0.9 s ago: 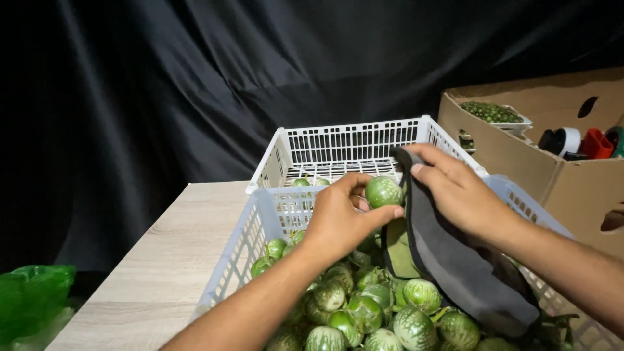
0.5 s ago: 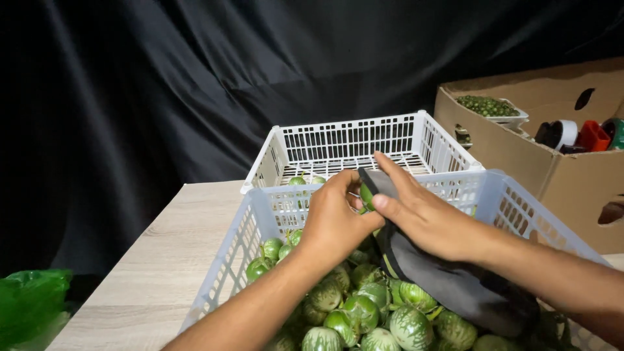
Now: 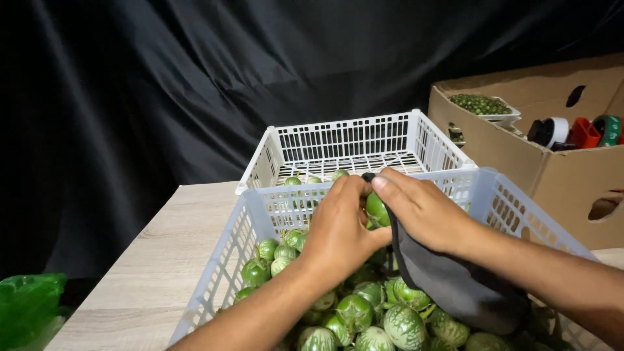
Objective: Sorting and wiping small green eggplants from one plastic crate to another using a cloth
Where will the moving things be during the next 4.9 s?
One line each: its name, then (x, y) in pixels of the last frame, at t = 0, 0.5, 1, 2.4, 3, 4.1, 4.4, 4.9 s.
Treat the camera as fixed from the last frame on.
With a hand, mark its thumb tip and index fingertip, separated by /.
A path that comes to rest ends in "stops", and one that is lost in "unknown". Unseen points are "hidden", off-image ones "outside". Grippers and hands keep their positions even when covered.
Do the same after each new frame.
small green eggplant: (378, 207) (394, 205) (372, 211) (383, 191) (370, 194) (376, 198) (373, 199) (396, 208)
left hand: (390, 226)/(369, 198) (404, 236)/(388, 182) (384, 225)/(370, 195) (381, 216)/(380, 167) (382, 208)/(375, 171) (393, 218)/(361, 169) (393, 213)/(371, 181) (407, 235)/(398, 178)
right hand: (379, 179)/(371, 193) (390, 164)/(388, 199) (368, 198)/(368, 187) (403, 148)/(397, 167) (371, 188)/(372, 177) (396, 166)/(377, 174) (379, 183)/(372, 167) (404, 169)/(388, 179)

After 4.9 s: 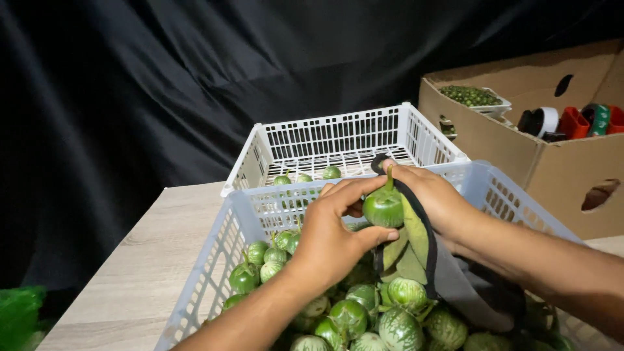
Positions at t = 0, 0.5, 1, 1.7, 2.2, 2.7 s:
small green eggplant: (384, 208) (381, 198) (370, 209) (394, 204) (367, 193) (380, 191)
left hand: (396, 235)/(384, 176) (382, 228)/(372, 178) (386, 229)/(366, 197) (404, 231)/(383, 179) (384, 218)/(357, 182) (389, 220)/(371, 175)
right hand: (391, 166)/(376, 176) (386, 152)/(372, 185) (369, 175)/(361, 183) (390, 165)/(387, 180) (371, 157)/(361, 185) (387, 157)/(375, 192)

